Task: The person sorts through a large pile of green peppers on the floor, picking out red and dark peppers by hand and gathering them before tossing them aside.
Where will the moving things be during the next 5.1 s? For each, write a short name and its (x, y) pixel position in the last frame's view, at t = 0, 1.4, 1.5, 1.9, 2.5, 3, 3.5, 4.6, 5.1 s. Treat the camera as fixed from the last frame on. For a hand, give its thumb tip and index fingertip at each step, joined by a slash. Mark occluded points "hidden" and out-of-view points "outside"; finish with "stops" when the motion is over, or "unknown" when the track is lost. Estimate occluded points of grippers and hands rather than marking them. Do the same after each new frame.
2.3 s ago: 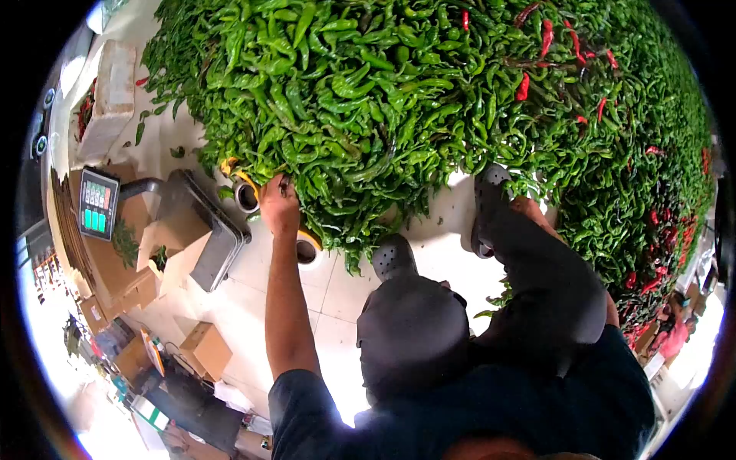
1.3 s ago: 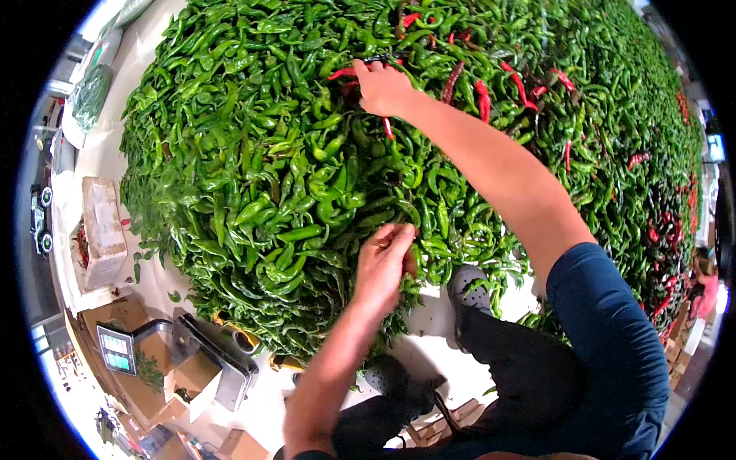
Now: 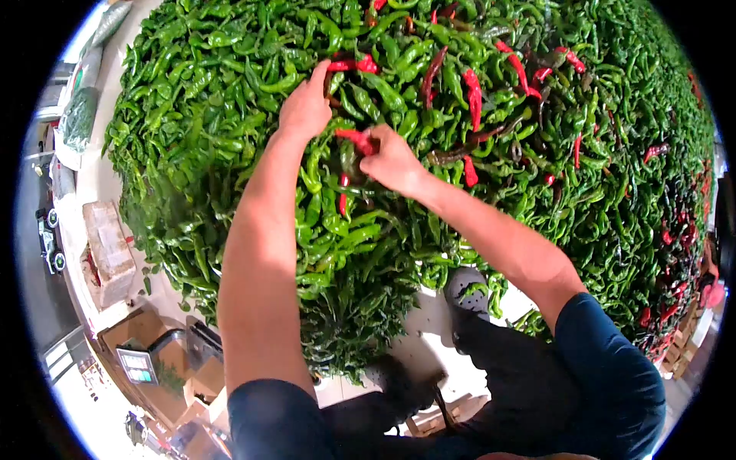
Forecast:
bunch of red and olive peppers: (361, 141) (400, 182) (409, 170) (415, 130) (350, 60) (435, 64) (449, 134) (377, 197) (367, 202)
curled dark red pepper: hidden hidden hidden hidden hidden (257, 185) (300, 233) (321, 208) (306, 224)
left hand: (325, 100)/(326, 63) (320, 132)/(325, 118) (308, 108)/(311, 91) (337, 109)/(331, 79) (329, 100)/(337, 76) (265, 161)/(250, 137) (326, 206)/(316, 172) (353, 199)/(346, 177) (319, 215)/(316, 179)
right hand: (366, 162)/(368, 145) (379, 150)/(379, 166) (383, 132)/(385, 141) (394, 117)/(397, 97) (352, 64)/(352, 54) (430, 47)/(420, 32) (453, 111)/(456, 105) (359, 219)/(354, 169) (341, 199)/(348, 171)

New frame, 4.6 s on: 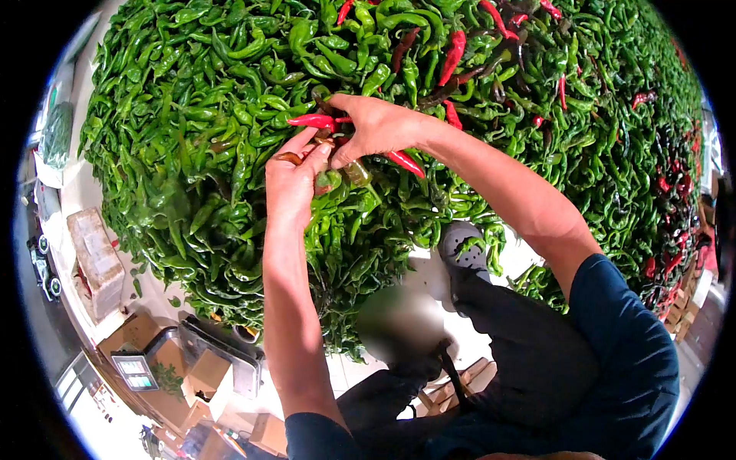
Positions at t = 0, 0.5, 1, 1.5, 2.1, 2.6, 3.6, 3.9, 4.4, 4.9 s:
bunch of red and olive peppers: (354, 140) (343, 147) (390, 152) (406, 145) (437, 138) (375, 326) outside outside outside outside
curled dark red pepper: (294, 160) (280, 178) (271, 227) (276, 211) (283, 361) hidden hidden hidden hidden hidden
left hand: (328, 145)/(320, 126) (292, 164)/(288, 130) (265, 227)/(250, 157) (300, 207)/(311, 166) (290, 355)/(288, 347) (404, 446)/(399, 443) (403, 413)/(404, 411) (410, 419)/(412, 417) (378, 451)/(376, 448) outside
right hand: (336, 164)/(328, 115) (315, 146)/(321, 117) (367, 134)/(370, 121) (389, 129)/(389, 113) (443, 97)/(408, 88) (347, 338)/(288, 244) outside outside outside outside

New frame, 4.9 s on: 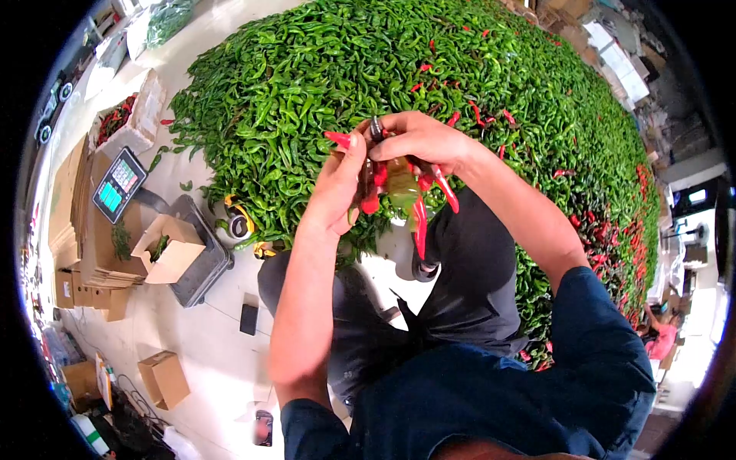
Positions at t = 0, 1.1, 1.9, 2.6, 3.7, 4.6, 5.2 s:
bunch of red and olive peppers: (397, 181) (392, 207) (402, 166) (411, 174) (395, 159) (397, 159) (389, 161)
wrinkled bright red pepper: (453, 120) (453, 120) (460, 119) (422, 148) (407, 144) (409, 146) (400, 147)
olive-brown pepper: hidden hidden hidden (433, 141) (397, 159) (400, 161) (391, 161)
long dark red pepper: (431, 112) (431, 112) (431, 112) (431, 112) (428, 117) (414, 123) (402, 127)
left hand: (358, 134)/(376, 129) (386, 193)/(388, 176) (392, 160)/(398, 154) (394, 169)/(408, 162) (373, 161)/(397, 145) (377, 157)/(399, 148) (369, 158)/(387, 146)
right hand: (372, 153)/(361, 147) (372, 153)/(381, 163) (451, 136)/(451, 129) (429, 148)/(426, 141) (434, 119)/(434, 115) (411, 122)/(414, 129) (422, 131)/(423, 136)

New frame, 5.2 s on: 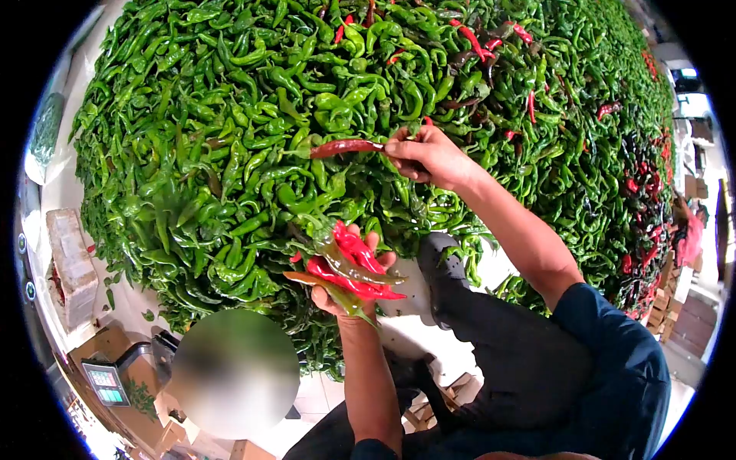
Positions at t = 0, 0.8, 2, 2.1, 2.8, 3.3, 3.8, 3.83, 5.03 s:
bunch of red and olive peppers: (346, 270) (328, 248) (354, 262) (356, 264) (363, 262) (368, 259) (378, 239) (379, 239) (397, 242)
wrinkled bright red pepper: (357, 247) (335, 229) (369, 239) (371, 241) (378, 240) (385, 236) (397, 215) (396, 212) hidden
olive-brown pepper: (351, 267) (326, 252) (361, 255) (362, 257) (370, 254) (378, 249) (394, 231) (394, 225) hidden
long dark red pepper: (343, 147) (359, 219) (394, 238) (396, 240) (403, 243) (409, 241) (421, 220) (422, 222) hidden
short red pepper: (428, 122) (428, 122) (432, 127) (423, 140) (503, 100) (501, 93) (451, 156) (449, 164) hidden
small twisted red pepper: (511, 135) (511, 135) (511, 135) (511, 135) (508, 118) (506, 106) (482, 150) (472, 160) hidden
left hand: (307, 294)/(330, 225) (289, 276)/(310, 210) (320, 275)/(350, 218) (324, 277)/(353, 220) (330, 274)/(365, 220) (335, 270)/(373, 216) (344, 263)/(379, 200) (344, 262)/(374, 198) (385, 252)/(390, 233)
right hand: (389, 147)/(394, 155) (399, 238)/(405, 255) (426, 146)/(434, 144) (427, 155)/(435, 147) (489, 115)/(500, 112) (486, 104)/(498, 99) (446, 177)/(444, 171) (438, 191)/(438, 182) (399, 261)/(410, 225)

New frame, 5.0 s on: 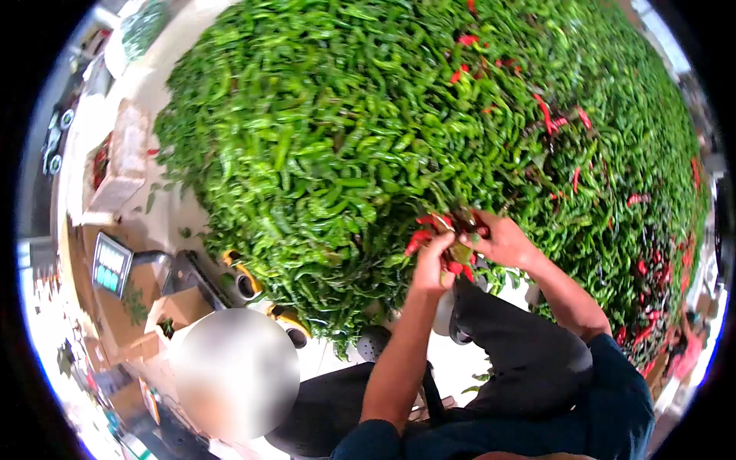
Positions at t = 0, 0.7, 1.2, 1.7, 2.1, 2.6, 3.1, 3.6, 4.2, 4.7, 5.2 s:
bunch of red and olive peppers: (451, 242) (44, 178) (68, 179) hidden hidden hidden hidden hidden hidden hidden hidden
thin maroon pepper: hidden hidden hidden (447, 243) (439, 260) (438, 275) (439, 272) (431, 241) (452, 215) (437, 245) (433, 240)
straight bright red pepper: hidden hidden hidden hidden hidden (500, 118) (499, 115) (487, 154) (461, 185) (445, 226) (441, 221)

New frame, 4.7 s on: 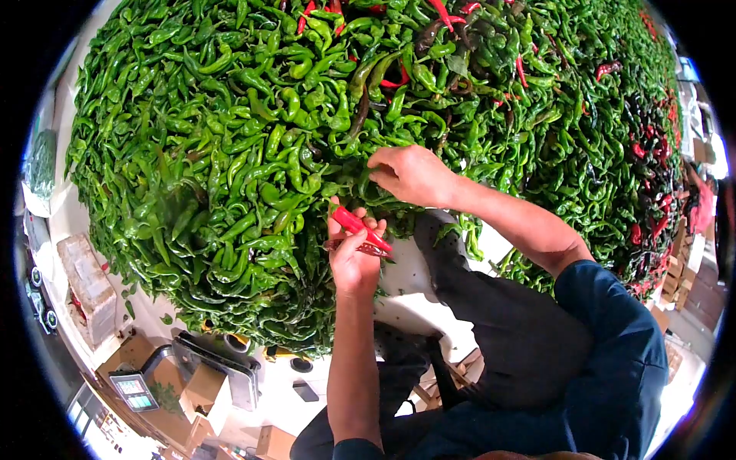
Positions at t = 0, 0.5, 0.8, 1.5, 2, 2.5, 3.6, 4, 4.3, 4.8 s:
thin maroon pepper: (363, 247) (355, 246) (356, 237) (338, 243) (324, 252) (314, 233) (344, 257) (364, 258) (359, 256) (329, 255)
straight bright red pepper: (358, 228) (348, 226) (367, 229) (343, 217) (329, 244) (320, 225) (352, 248) (373, 250) (364, 249) (339, 246)
curved red pepper: (398, 82) (398, 82) (398, 82) (398, 82) (398, 82) (398, 82) (398, 82) (383, 83) (393, 117) (349, 179)
small dark maroon pepper: hidden hidden hidden hidden (329, 134) (351, 164) (433, 109) (372, 86) (407, 108) (379, 143)
dark green-brown pepper: hidden hidden hidden hidden hidden (321, 187) (258, 200) stops
left hand: (361, 233)/(336, 199) (350, 236)/(323, 202) (356, 223)/(345, 185) (346, 222)/(331, 199) (324, 225)/(322, 219) (312, 204)/(309, 183) (350, 229)/(348, 227) (369, 231)/(372, 233) (360, 229)/(363, 227) (331, 223)/(328, 206)
right hand: (375, 178)/(378, 168) (359, 180)/(352, 164) (364, 219)/(347, 202) (359, 232)/(350, 225) (320, 150)/(321, 140) (345, 181)/(333, 183) (416, 121)/(413, 114) (391, 94)/(394, 92) (411, 124)/(409, 124) (371, 170)/(356, 176)

